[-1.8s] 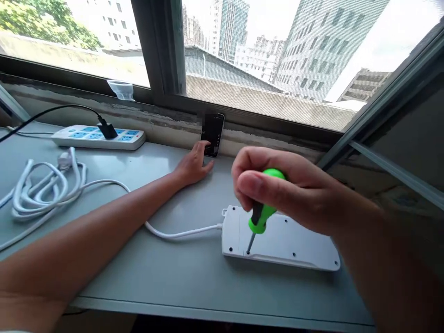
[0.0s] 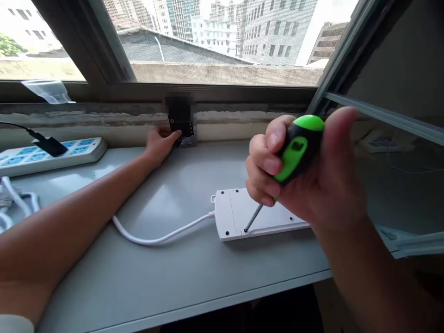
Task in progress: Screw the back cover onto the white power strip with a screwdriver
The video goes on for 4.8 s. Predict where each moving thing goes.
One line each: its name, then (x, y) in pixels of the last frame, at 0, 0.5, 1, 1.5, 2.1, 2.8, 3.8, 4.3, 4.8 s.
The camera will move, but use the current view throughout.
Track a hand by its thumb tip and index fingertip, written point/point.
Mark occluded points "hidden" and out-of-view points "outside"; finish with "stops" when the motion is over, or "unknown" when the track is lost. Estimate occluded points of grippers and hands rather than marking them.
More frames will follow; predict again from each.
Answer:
green and black screwdriver: (286, 172) (293, 171) (288, 173) (305, 182) (304, 183) (293, 177) (285, 169) (293, 180) (297, 168)
right hand: (344, 88)/(281, 154) (332, 87)/(308, 177) unknown

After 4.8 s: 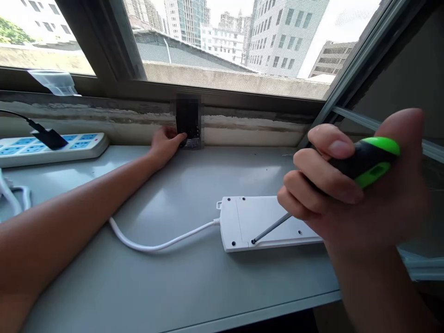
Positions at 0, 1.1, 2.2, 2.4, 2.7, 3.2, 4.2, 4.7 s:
green and black screwdriver: (329, 183) (296, 181) (294, 166) (288, 168) (281, 171) (250, 159) (240, 160) (240, 161)
right hand: (428, 87)/(356, 165) (321, 136)/(310, 146) (363, 127)/(327, 141) (363, 127)/(320, 145) (344, 129)/(313, 147) (288, 82)/(267, 124) (258, 96)/(246, 130) (264, 91)/(247, 131)

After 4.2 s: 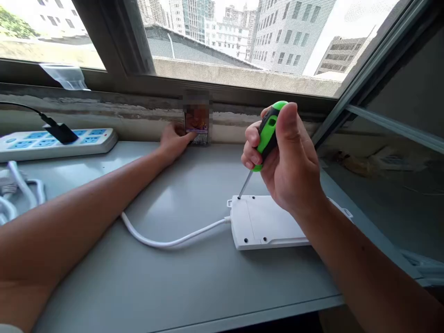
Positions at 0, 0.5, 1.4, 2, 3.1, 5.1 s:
left hand: (195, 135)/(185, 132) (192, 139)/(185, 131) (198, 145)/(186, 132) (203, 142)/(187, 132) (194, 135)/(184, 131) (193, 131)/(185, 132)
right hand: (291, 89)/(267, 126) (298, 84)/(268, 127) (278, 103)/(272, 129) (279, 102)/(267, 126) (298, 92)/(260, 125) (282, 110)/(255, 126)

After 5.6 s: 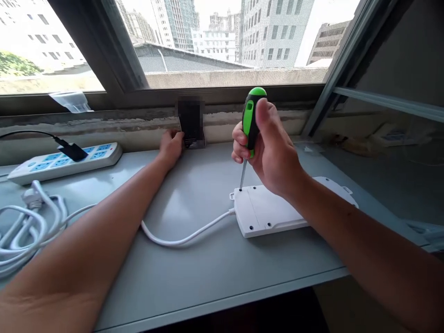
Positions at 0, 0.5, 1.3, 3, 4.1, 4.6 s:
green and black screwdriver: (248, 146) (248, 146) (251, 147) (259, 148) (250, 148) (243, 154)
white power strip with screw-on back cover: (293, 207) (293, 207) (293, 207) (293, 207) (293, 207) (285, 213)
right hand: (264, 88)/(250, 116) (262, 84)/(245, 119) (300, 75)/(247, 125) (306, 64)/(263, 114) (271, 72)/(247, 111) (266, 79)/(241, 115)

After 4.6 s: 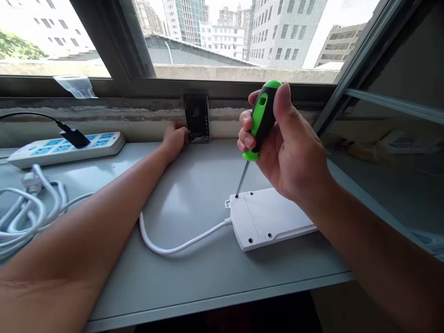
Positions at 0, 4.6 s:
white power strip with screw-on back cover: (288, 213) (275, 219)

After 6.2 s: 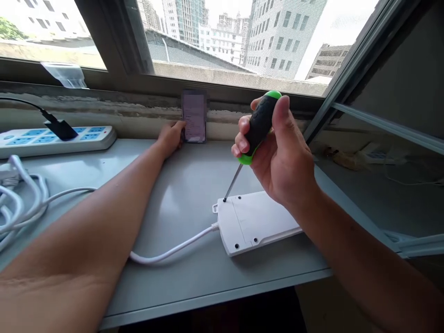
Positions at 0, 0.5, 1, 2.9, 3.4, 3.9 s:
green and black screwdriver: (248, 152) (250, 151) (250, 152) (242, 156) (238, 150) (245, 150)
left hand: (186, 123)/(187, 132) (196, 138)/(190, 136) (204, 127)/(189, 128) unknown
right hand: (298, 79)/(259, 111) (294, 83)/(255, 111) (289, 85)/(254, 109) (291, 25)/(234, 112) (266, 52)/(236, 106) (292, 49)/(235, 115)

